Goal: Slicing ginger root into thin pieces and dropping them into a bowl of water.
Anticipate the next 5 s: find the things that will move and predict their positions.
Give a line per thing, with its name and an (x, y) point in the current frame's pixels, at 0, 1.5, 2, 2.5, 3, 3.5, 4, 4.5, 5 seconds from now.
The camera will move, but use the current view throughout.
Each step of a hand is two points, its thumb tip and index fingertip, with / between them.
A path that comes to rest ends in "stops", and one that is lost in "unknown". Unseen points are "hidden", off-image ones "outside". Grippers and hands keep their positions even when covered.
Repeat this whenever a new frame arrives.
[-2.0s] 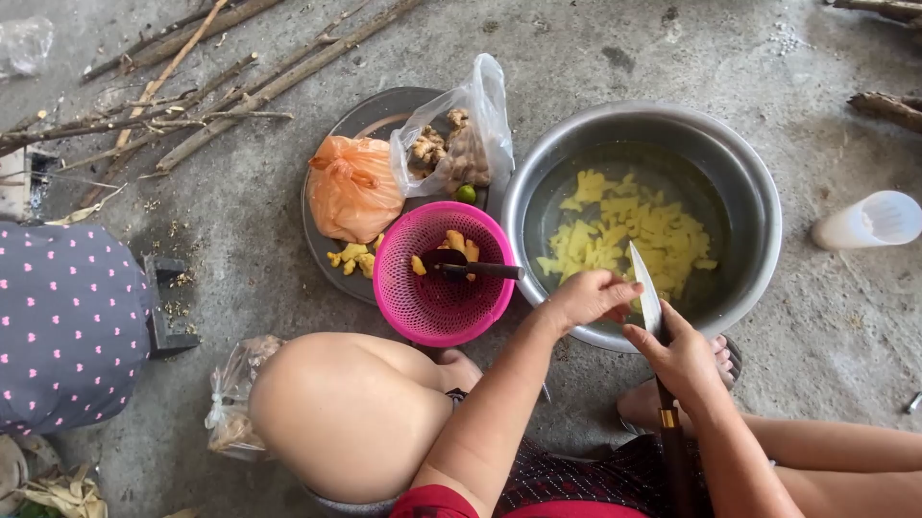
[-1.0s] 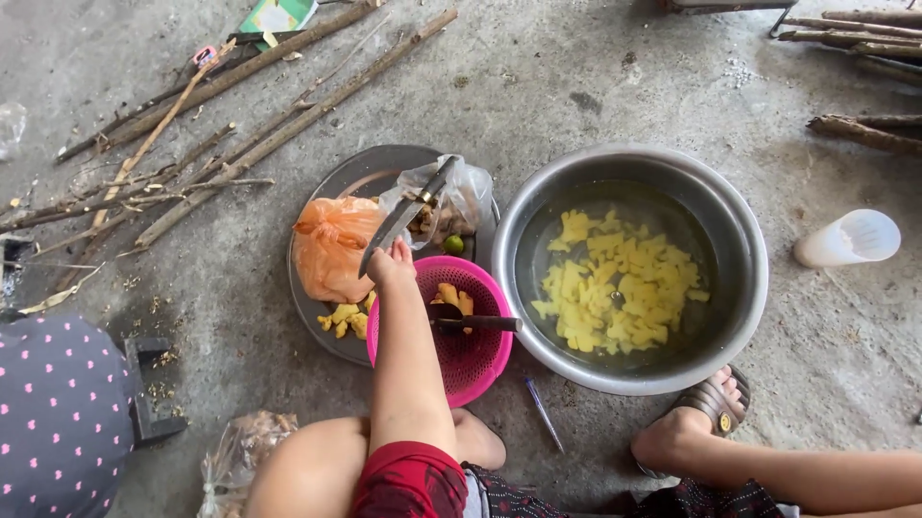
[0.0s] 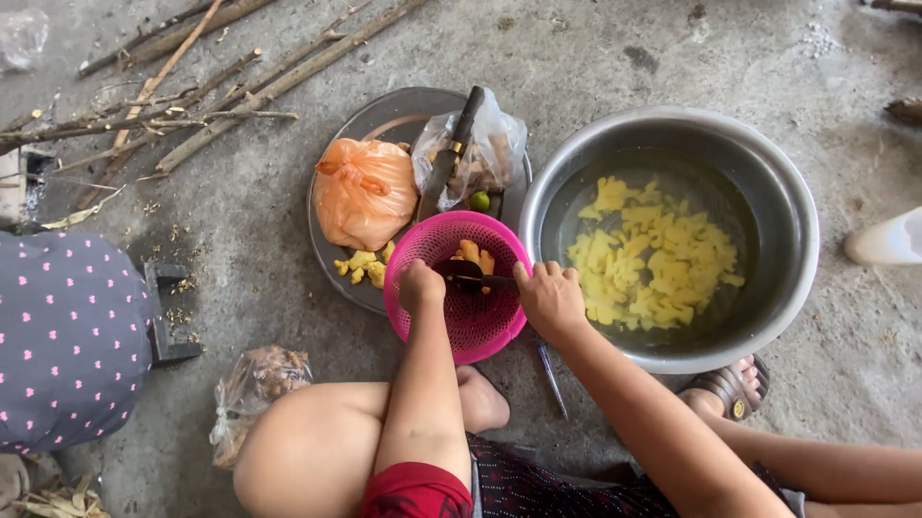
dark slotted slicing peeler: (475, 278) (619, 333) (732, 340) (699, 332) (689, 373) (727, 327) (704, 325) (821, 307) (839, 325)
large peeled ginger root: (473, 258) (613, 278) (621, 280) (626, 284) (629, 284) (673, 322) (666, 340) (691, 332) (685, 330)
left hand: (422, 269)/(426, 270) (584, 260)/(619, 258) (582, 234)/(632, 227) (584, 240)/(638, 223) (597, 244)/(639, 228) (637, 274)/(703, 264) (648, 275)/(708, 266) (634, 272)/(713, 270) (616, 266)/(709, 268)
right hand: (522, 301)/(522, 271) (638, 392)/(661, 364) (725, 374)/(700, 361) (684, 382)/(671, 366) (649, 406)/(671, 386) (676, 357)/(706, 350) (675, 361)/(708, 348) (720, 356)/(751, 349) (731, 357)/(761, 357)

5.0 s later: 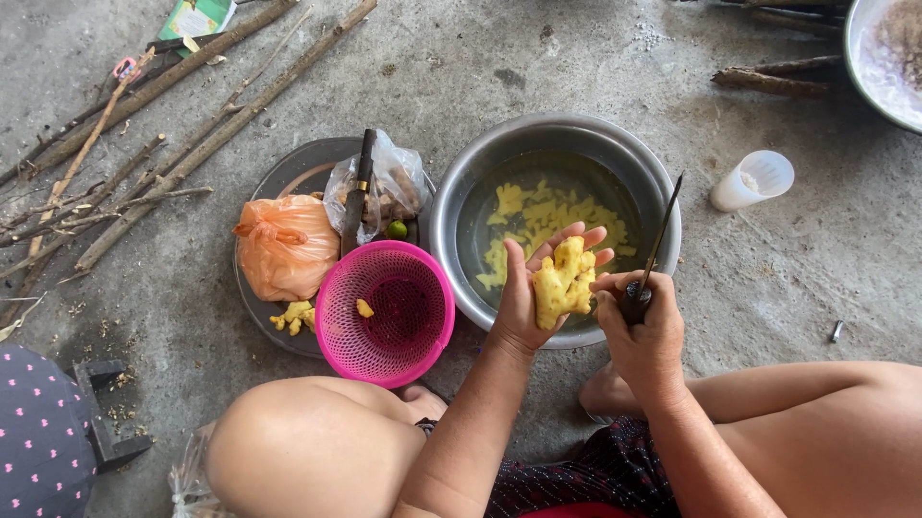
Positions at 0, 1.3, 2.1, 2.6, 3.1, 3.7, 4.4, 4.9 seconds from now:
dark slotted slicing peeler: (658, 242) (610, 246) (642, 238) (615, 240) (679, 223) (671, 225) (560, 243) (514, 297)
large peeled ginger root: (563, 281) (581, 291) (580, 296) (584, 305) (573, 300) (567, 297) (525, 274) (492, 255)
left hand: (497, 239)/(574, 223) (577, 271)/(594, 246) (526, 250)/(598, 244) (576, 261)/(608, 259) (517, 238)/(605, 253) (506, 241)/(592, 247) (485, 231)/(522, 234) (452, 233)/(483, 225)
right hand: (602, 294)/(621, 286) (591, 303)/(600, 288) (612, 289)/(629, 277) (616, 296)/(628, 279) (630, 292)/(643, 276) (610, 286)/(631, 280) (568, 313)/(591, 286) (542, 346)/(562, 328)

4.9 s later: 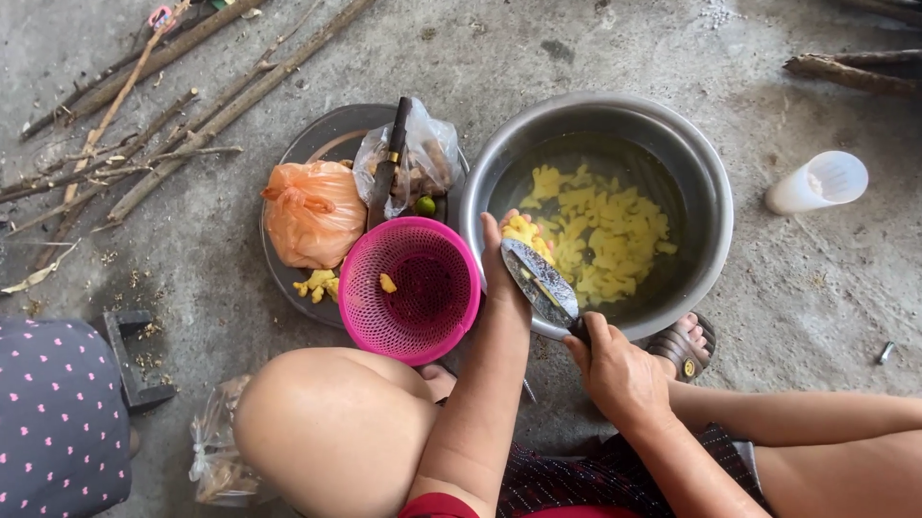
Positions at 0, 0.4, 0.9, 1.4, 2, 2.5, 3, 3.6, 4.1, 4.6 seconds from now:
dark slotted slicing peeler: (545, 288) (549, 277) (572, 249) (539, 281) (535, 273) (561, 249) (538, 281) (549, 266) stops
large peeled ginger root: (524, 242) (534, 238) (546, 267) (525, 239) (535, 242) (543, 277) (525, 298) (537, 232) (545, 229) (555, 240)
left hand: (484, 217)/(516, 210) (508, 217)/(525, 212) (525, 230)/(541, 231) (503, 223)/(515, 216) (510, 224)/(527, 217) (540, 249)/(547, 246) (502, 239)/(514, 245) (530, 213)/(537, 220) (526, 213)/(544, 209) (521, 219)/(537, 217)
right hand: (572, 341)/(593, 323) (573, 333)/(592, 319) (591, 307)/(610, 300) (581, 339)/(590, 326) (574, 335)/(583, 314) (593, 306)/(602, 290) (575, 342)/(581, 323) (583, 332)/(594, 309) (586, 330)/(596, 311) (583, 317)/(592, 303)

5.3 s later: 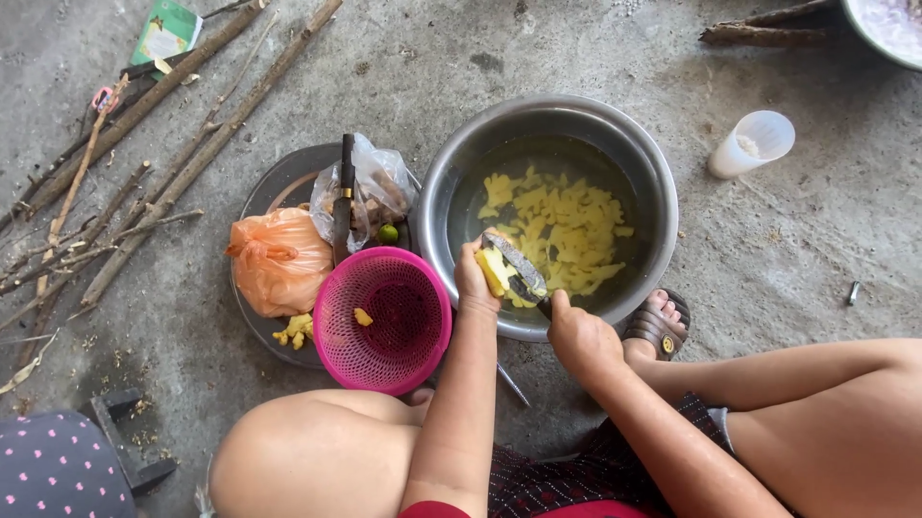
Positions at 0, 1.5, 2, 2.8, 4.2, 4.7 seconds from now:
dark slotted slicing peeler: (519, 270) (509, 291) (513, 288) (506, 286) (521, 278) (537, 267)
large peeled ginger root: (496, 269) (494, 263) (506, 266) (494, 259) (502, 289) (508, 288)
left hand: (478, 241)/(490, 234) (475, 252)/(484, 244) (482, 252)/(492, 247) (470, 242)/(487, 243) (493, 270)/(502, 272) (490, 264)/(506, 268)
right hand: (563, 323)/(565, 311) (557, 345)/(560, 316) (557, 337)/(561, 318) (552, 329)/(552, 316) (563, 322)/(563, 314) (555, 310)/(567, 301)

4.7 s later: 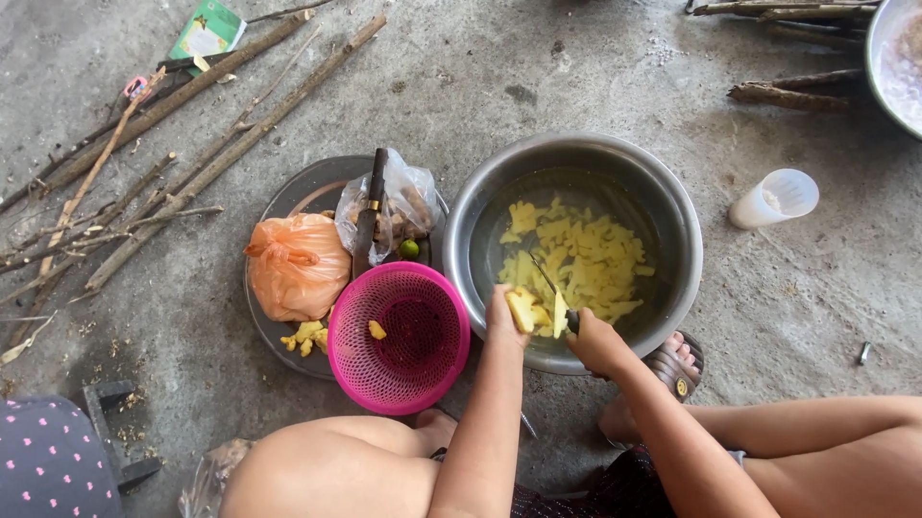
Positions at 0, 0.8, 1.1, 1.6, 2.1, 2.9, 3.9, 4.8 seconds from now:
dark slotted slicing peeler: (553, 291) (561, 255) (561, 262) (532, 311) (532, 302) (534, 300) (546, 291) (544, 295)
large peeled ginger root: (523, 309) (531, 304) (522, 293) (512, 280) (522, 279) (533, 275) (534, 305) (520, 299)
left hand: (507, 283)/(522, 289) (526, 271)/(528, 263) (497, 257)/(514, 261) (494, 265)/(503, 260) (501, 265)/(516, 262) (512, 266)/(530, 255) (516, 278)/(527, 266) (512, 283)/(517, 270)
right hand: (568, 335)/(580, 327) (598, 309)/(608, 295) (582, 327)/(597, 308) (563, 355)/(589, 357) (559, 348)/(581, 342) (564, 347)/(585, 342) (565, 329)/(586, 333) (565, 336)/(586, 338)

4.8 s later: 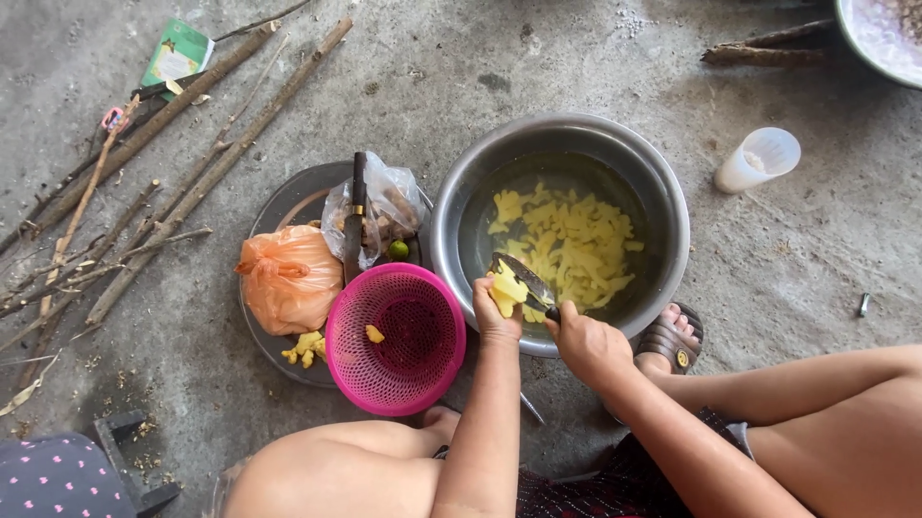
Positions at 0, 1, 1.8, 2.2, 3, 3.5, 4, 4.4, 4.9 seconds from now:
dark slotted slicing peeler: (527, 283) (566, 304) (564, 262) (543, 262) (513, 308) stops
large peeled ginger root: (506, 289) (549, 283) (554, 295) (490, 289) (491, 275) (487, 279) (490, 284) (505, 280) (508, 278)
left hand: (495, 274)/(501, 261) (501, 282)/(512, 255) (569, 292)/(552, 257) (449, 279)/(490, 255) (473, 256)/(490, 257) (469, 267)/(483, 264) (475, 267)/(484, 259) (483, 262)/(493, 255) (488, 263)/(503, 254)
right hand: (550, 322)/(572, 322) (559, 310)/(581, 320) (569, 315)/(587, 303) (562, 328)/(572, 301) (548, 354)/(570, 345) (547, 353)/(577, 356) (548, 355)/(579, 359) (547, 350)/(576, 354) (550, 350)/(575, 349)

